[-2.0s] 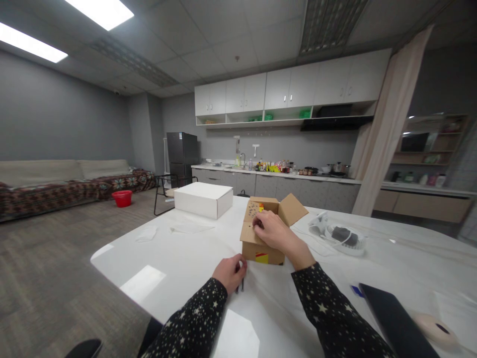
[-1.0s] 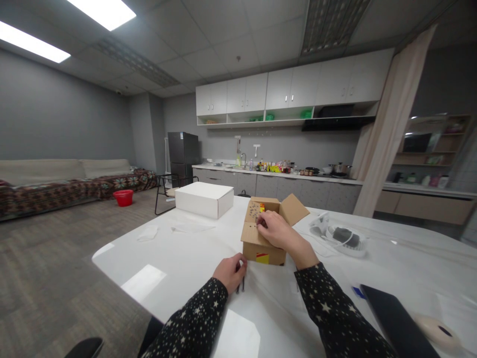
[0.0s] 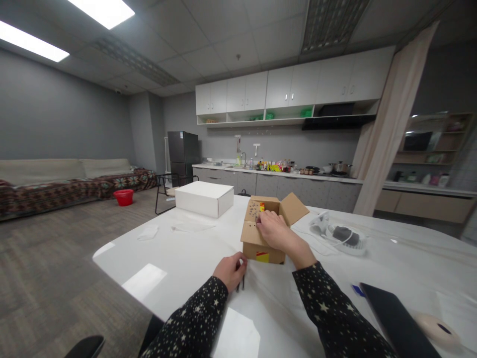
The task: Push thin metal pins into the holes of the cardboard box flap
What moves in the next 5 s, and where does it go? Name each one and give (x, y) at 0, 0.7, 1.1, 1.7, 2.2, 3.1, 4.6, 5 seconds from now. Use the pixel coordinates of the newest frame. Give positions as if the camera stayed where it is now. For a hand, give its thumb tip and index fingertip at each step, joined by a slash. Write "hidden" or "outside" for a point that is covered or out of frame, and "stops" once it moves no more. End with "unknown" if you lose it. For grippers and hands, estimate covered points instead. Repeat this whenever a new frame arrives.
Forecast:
thin dark metal pin: (258, 222) (259, 220) (259, 219) (258, 219) (259, 219) (260, 260) (245, 279) (245, 282)
right hand: (259, 222)/(259, 225) (261, 220)/(259, 223) (263, 219)/(259, 219) (259, 219)/(256, 220) (262, 209)/(259, 208) (262, 257)/(259, 260) (254, 290)/(245, 292) (251, 290)/(244, 288)

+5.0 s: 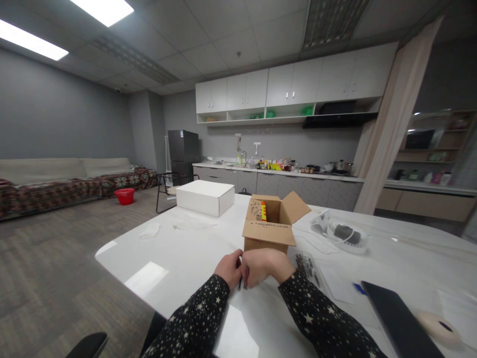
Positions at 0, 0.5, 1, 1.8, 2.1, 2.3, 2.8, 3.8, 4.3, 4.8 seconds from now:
thin dark metal pin: hidden (242, 268) (258, 224) (262, 223) (258, 224) (255, 225) (258, 226) (260, 224) (259, 222) (258, 220)
right hand: (252, 288)/(246, 286) (251, 274)/(247, 278) (256, 227)/(254, 231) (262, 228)/(255, 226) (257, 228)/(251, 227) (255, 229)/(247, 228) (257, 231)/(254, 235) (260, 225)/(259, 231) (261, 222)/(256, 224) (263, 222)/(257, 223)

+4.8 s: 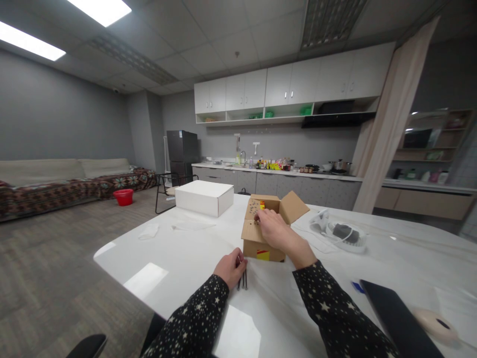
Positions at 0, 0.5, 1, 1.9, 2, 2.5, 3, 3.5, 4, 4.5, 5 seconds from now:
right hand: (262, 221)/(256, 222) (266, 223)/(257, 222) (265, 223)/(257, 223) (265, 222)/(257, 222) (263, 222)/(257, 222) (262, 221)/(257, 222) (261, 218)/(260, 221) (262, 211)/(260, 211) (264, 208)/(261, 208) stops

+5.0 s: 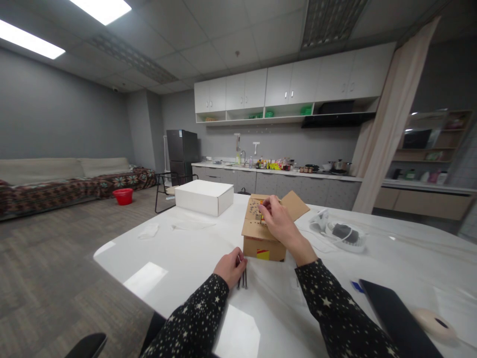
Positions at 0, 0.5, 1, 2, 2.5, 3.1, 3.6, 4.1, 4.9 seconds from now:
thin dark metal pin: (262, 216) (261, 217) (260, 217) (252, 227) (250, 258) (248, 263) (244, 271) (241, 277) (243, 280)
right hand: (261, 207)/(262, 208) (259, 207)/(257, 207) (259, 207)/(257, 214) (249, 219)/(250, 223) (256, 255)/(251, 258) (259, 264)/(260, 273) (256, 277)/(255, 285) (254, 285)/(254, 292) (250, 290)/(245, 287)

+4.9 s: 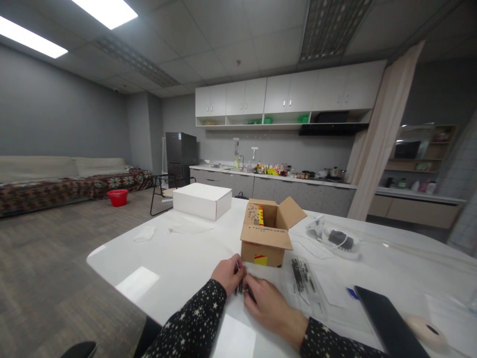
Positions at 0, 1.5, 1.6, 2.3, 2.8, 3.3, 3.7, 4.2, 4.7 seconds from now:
thin dark metal pin: hidden hidden hidden hidden hidden hidden hidden (251, 282) (249, 240)
right hand: (250, 295)/(245, 292) (251, 286)/(248, 288) (251, 285)/(247, 288) (253, 286)/(247, 285) (256, 284)/(252, 283) (259, 284)/(254, 283) (258, 283)/(253, 283) (257, 283)/(251, 283) (249, 237)/(246, 237)

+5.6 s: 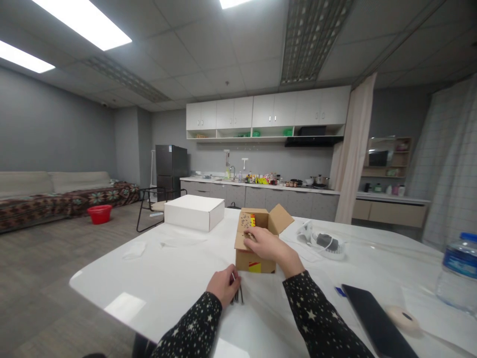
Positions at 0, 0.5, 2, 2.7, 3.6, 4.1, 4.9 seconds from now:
right hand: (246, 239)/(244, 238) (245, 241)/(247, 248) (248, 240)/(248, 246) (252, 236)/(251, 240) (254, 235)/(254, 236) (254, 231)/(255, 233) (254, 228)/(252, 228)

